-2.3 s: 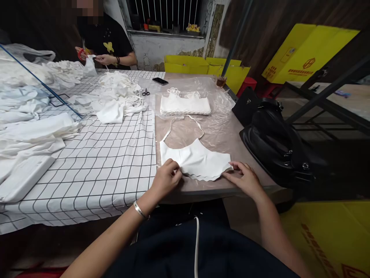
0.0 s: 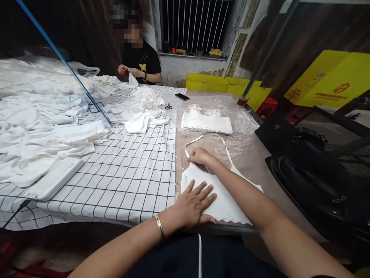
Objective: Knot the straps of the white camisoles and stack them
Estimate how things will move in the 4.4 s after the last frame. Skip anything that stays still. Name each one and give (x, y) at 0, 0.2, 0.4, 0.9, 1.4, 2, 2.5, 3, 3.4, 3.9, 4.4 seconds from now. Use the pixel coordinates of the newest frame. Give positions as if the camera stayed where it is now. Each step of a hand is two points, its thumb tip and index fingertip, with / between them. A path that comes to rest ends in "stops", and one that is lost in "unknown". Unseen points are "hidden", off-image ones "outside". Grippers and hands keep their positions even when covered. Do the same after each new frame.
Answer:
white camisole: (221, 198) (217, 194) (216, 194) (219, 194) (224, 206) (217, 195) (218, 195) stops
left hand: (214, 218)/(215, 193) (214, 219)/(215, 194) (215, 220)/(215, 194) (196, 164)/(209, 170) (204, 163)/(216, 165) (196, 155)/(203, 155) (208, 178)/(203, 178) (210, 183)/(208, 184) (212, 184)/(207, 187) stops
right hand: (187, 159)/(193, 157) (185, 152)/(189, 152) (185, 140)/(187, 136) (212, 184)/(208, 170) (214, 177)/(206, 176) (210, 190)/(207, 197) (218, 169)/(216, 170) (215, 174)/(215, 171) (213, 178)/(211, 179) stops

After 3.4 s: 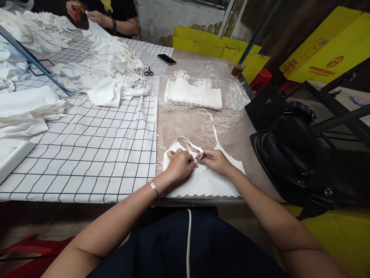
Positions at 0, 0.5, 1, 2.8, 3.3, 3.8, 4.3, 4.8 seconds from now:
white camisole: (203, 178) (203, 178) (203, 178) (196, 162) (200, 169) (207, 181) (205, 179) (200, 176)
right hand: (199, 160)/(196, 160) (199, 159)/(196, 161) (200, 160)/(196, 161) (209, 112)/(214, 113) unknown

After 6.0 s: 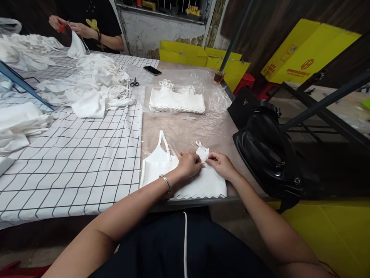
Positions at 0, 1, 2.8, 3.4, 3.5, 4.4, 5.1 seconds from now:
white camisole: (185, 180) (183, 178) (183, 68) (179, 100) (179, 100) (174, 101) (181, 100)
white camisole: (90, 105) (90, 105) (90, 105) (90, 105) (90, 105) (90, 105) (80, 104)
left hand: (203, 165)/(200, 167) (146, 179)/(135, 182) (139, 39)/(139, 38) (152, 99)/(154, 98) (151, 100)/(153, 98) (166, 115)/(164, 105) (86, 118)/(83, 119)
right hand: (206, 160)/(208, 162) (219, 184)/(230, 188) (230, 48)/(233, 43) (199, 106)/(201, 105) (199, 106)/(201, 105) (194, 98)/(195, 91) unknown

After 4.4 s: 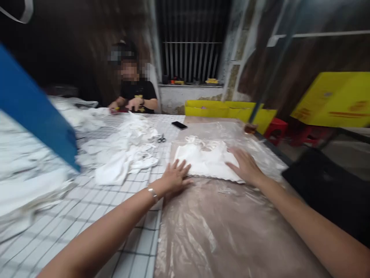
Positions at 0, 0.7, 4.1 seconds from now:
white camisole: (207, 161) (216, 163) (216, 163)
white camisole: (113, 169) (105, 176) (236, 162)
left hand: (197, 181)/(194, 165) (104, 190)/(101, 192) (178, 151)/(168, 144)

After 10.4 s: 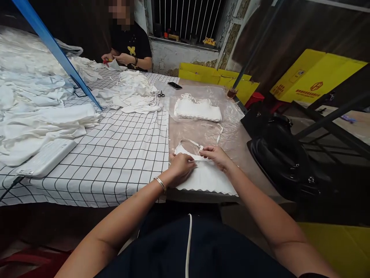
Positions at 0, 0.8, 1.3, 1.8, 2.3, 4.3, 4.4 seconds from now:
white camisole: (203, 175) (204, 175) (204, 175) (205, 175) (205, 176) (191, 164) (187, 171)
right hand: (198, 152)/(202, 154) (196, 158)/(199, 159) (196, 159)/(198, 160) (196, 159)/(198, 161) (198, 158)/(201, 157) (212, 130)/(214, 130) (215, 121)/(217, 122)

